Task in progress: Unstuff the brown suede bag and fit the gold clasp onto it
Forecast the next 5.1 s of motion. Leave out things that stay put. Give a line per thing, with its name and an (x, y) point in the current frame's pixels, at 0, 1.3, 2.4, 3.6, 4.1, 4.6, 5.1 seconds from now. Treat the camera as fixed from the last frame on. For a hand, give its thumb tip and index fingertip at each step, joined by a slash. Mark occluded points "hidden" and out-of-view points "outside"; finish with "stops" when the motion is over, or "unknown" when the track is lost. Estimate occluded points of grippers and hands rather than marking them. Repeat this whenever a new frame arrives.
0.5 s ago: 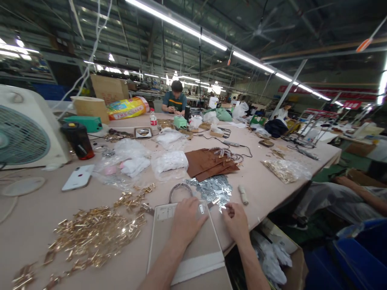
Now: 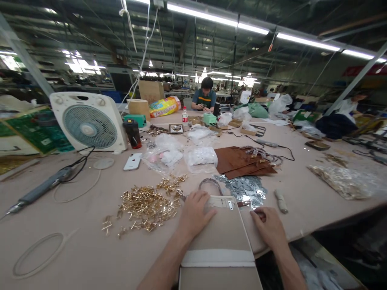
beige bag panel with white trim and handle: (218, 240) (210, 245) (210, 239) (204, 240) (203, 240) (220, 230) (215, 234)
small silver backing plate: (253, 210) (215, 196) (216, 200) (213, 202) stops
left hand: (215, 211)/(212, 197) (213, 216)/(210, 199) (209, 198)/(210, 202) (210, 210)/(209, 200) (210, 212)/(207, 198) (215, 207)/(214, 198) (211, 208)/(211, 195)
right hand: (254, 212)/(256, 213) (214, 198)/(212, 197) (218, 197)/(215, 197) (210, 200)/(208, 202) (214, 200)/(212, 197) (262, 199)/(261, 194) (255, 209)/(258, 210)

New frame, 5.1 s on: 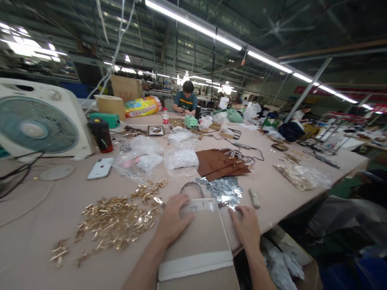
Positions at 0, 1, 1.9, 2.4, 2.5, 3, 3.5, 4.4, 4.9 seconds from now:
beige bag panel with white trim and handle: (195, 242) (185, 257) (183, 254) (180, 257) (180, 257) (178, 256) (187, 241) (191, 255) (194, 251)
gray tape-wrapped hand tool: (255, 198) (255, 198) (255, 198) (255, 198) (255, 198) (255, 198) (255, 198) (248, 201) (226, 206)
small silver backing plate: hidden (233, 211) (176, 208) (170, 213) (170, 214) (171, 215) (174, 210) stops
left hand: (191, 214)/(192, 200) (168, 228)/(166, 221) (171, 226)/(168, 215) (167, 226)/(164, 218) (166, 226)/(165, 216) (165, 225)/(164, 215) (176, 217)/(175, 207) (177, 220)/(178, 207) (210, 231)/(211, 217)
right hand: (233, 209)/(236, 209) (229, 212)/(230, 211) (169, 208)/(167, 206) (160, 218)/(158, 216) (161, 216)/(158, 214) (163, 213)/(163, 211) (218, 195)/(220, 189) (249, 200)/(240, 195) (231, 196)/(222, 199)

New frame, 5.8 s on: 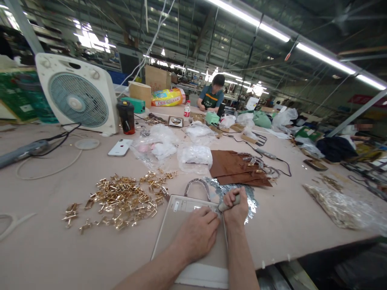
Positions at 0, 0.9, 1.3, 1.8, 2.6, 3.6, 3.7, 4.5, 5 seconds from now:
beige bag panel with white trim and handle: (191, 246) (191, 242) (190, 246) (191, 250) (190, 251) (189, 255) (186, 258) (184, 257) (178, 250)
gray tape-wrapped hand tool: (230, 202) (221, 204) (224, 209) (232, 218) (221, 206) (224, 212) (224, 213) (224, 212) (209, 198)
left hand: (218, 232)/(221, 225) (215, 229)/(215, 226) (215, 223)/(214, 207) (219, 231)/(214, 208) (216, 232)/(211, 213) (215, 234)/(212, 206) (206, 231)/(209, 201) (192, 220)/(194, 219) (190, 217)/(192, 215)
right hand: (242, 188)/(235, 194) (218, 185)/(217, 195) (221, 197)/(218, 208) (245, 210)/(233, 218) (224, 191)/(216, 203) (231, 202)/(224, 211) (232, 202)/(224, 211) (228, 201)/(222, 209) (210, 177)/(206, 185)

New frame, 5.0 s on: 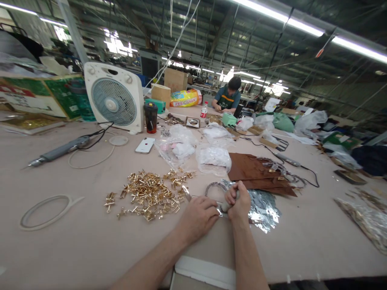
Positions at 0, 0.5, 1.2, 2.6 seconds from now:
gray tape-wrapped hand tool: (232, 201) (230, 200) (224, 202) (222, 212)
left hand: (219, 217)/(220, 216) (218, 213)/(219, 214) (214, 211)/(215, 213) (211, 214)/(216, 206)
right hand: (239, 181)/(234, 188) (238, 182)/(232, 190) (229, 186)/(228, 195) (235, 204)/(225, 212)

